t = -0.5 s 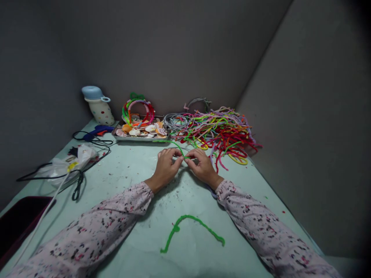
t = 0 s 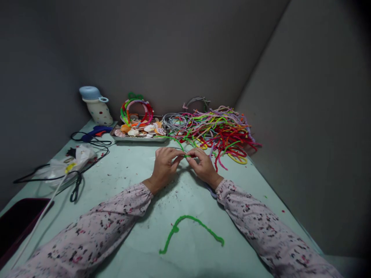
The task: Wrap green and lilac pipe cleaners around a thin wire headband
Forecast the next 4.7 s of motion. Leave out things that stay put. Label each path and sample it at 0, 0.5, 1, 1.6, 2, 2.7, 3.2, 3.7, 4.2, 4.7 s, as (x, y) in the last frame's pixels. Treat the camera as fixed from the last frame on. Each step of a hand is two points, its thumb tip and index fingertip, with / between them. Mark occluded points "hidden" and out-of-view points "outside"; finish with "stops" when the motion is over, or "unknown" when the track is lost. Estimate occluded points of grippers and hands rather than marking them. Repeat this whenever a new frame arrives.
left hand: (183, 157)/(185, 155) (183, 157)/(186, 154) (183, 157)/(184, 156) (182, 157)/(183, 157) (181, 157)/(182, 159) (181, 158)/(181, 160) (182, 157)/(182, 160) (181, 157)/(182, 161) (182, 156)/(182, 162) (178, 155)/(179, 152)

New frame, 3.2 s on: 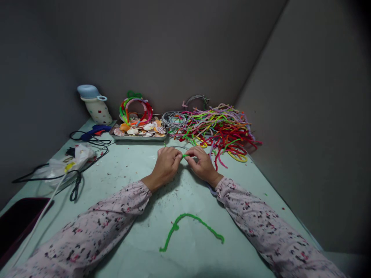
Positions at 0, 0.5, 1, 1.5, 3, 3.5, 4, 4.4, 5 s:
left hand: (182, 155)/(182, 159) (181, 155)/(181, 160) (181, 155)/(181, 161) (177, 154)/(179, 151) (184, 157)/(182, 154) (184, 157)/(182, 155) (185, 157)/(182, 157) stops
right hand: (186, 157)/(185, 158) (185, 157)/(185, 158) (185, 157)/(185, 158) (191, 151)/(190, 151) (188, 156)/(187, 156) stops

